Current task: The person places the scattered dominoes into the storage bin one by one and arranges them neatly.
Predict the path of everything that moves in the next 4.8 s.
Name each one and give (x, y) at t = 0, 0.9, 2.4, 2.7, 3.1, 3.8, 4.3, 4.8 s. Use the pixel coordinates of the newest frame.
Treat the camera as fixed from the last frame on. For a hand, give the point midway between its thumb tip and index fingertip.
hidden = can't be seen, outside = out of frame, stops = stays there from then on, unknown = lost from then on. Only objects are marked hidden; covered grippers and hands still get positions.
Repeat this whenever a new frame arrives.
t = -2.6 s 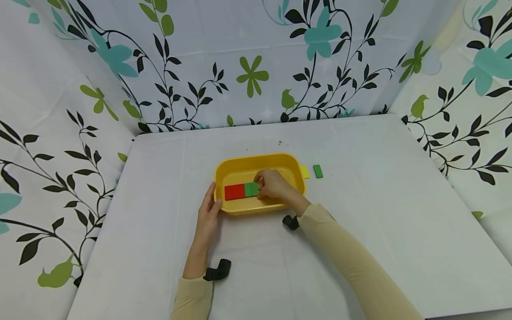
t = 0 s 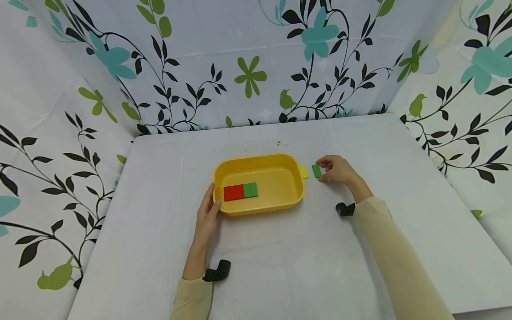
green domino: (317, 171) (316, 159) (263, 179) (261, 183) (260, 187) stops
right hand: (313, 171) (312, 160) (261, 180) (258, 184) (258, 188) stops

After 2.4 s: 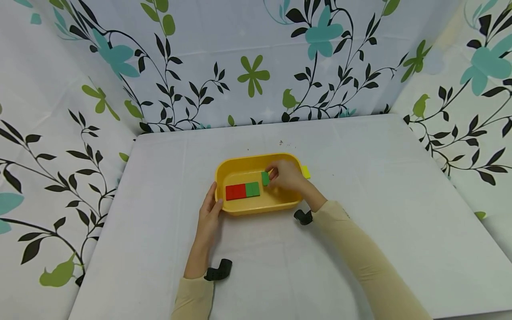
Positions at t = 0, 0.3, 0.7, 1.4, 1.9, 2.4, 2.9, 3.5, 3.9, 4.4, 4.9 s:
right hand: (263, 179) (261, 184) (260, 188) (259, 189) (259, 190) (259, 188) (261, 181) (303, 154) (305, 168) (303, 171) (302, 172)

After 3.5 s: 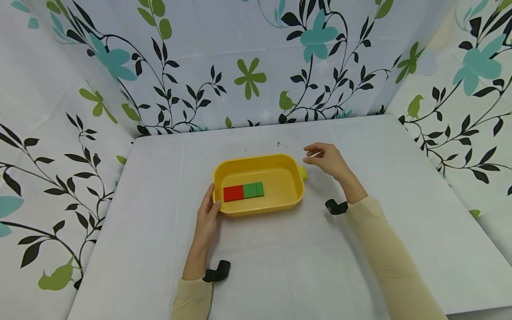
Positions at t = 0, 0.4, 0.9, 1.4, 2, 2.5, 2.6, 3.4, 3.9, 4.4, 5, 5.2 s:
yellow domino: (303, 172) (303, 172) (303, 173) (303, 172) (307, 166) (302, 152) (298, 152) (267, 175) (266, 183) (266, 186) stops
right hand: (300, 155) (302, 168) (300, 172) (299, 173) (304, 167) (298, 153) (294, 153) (265, 176) (264, 184) (264, 187) stops

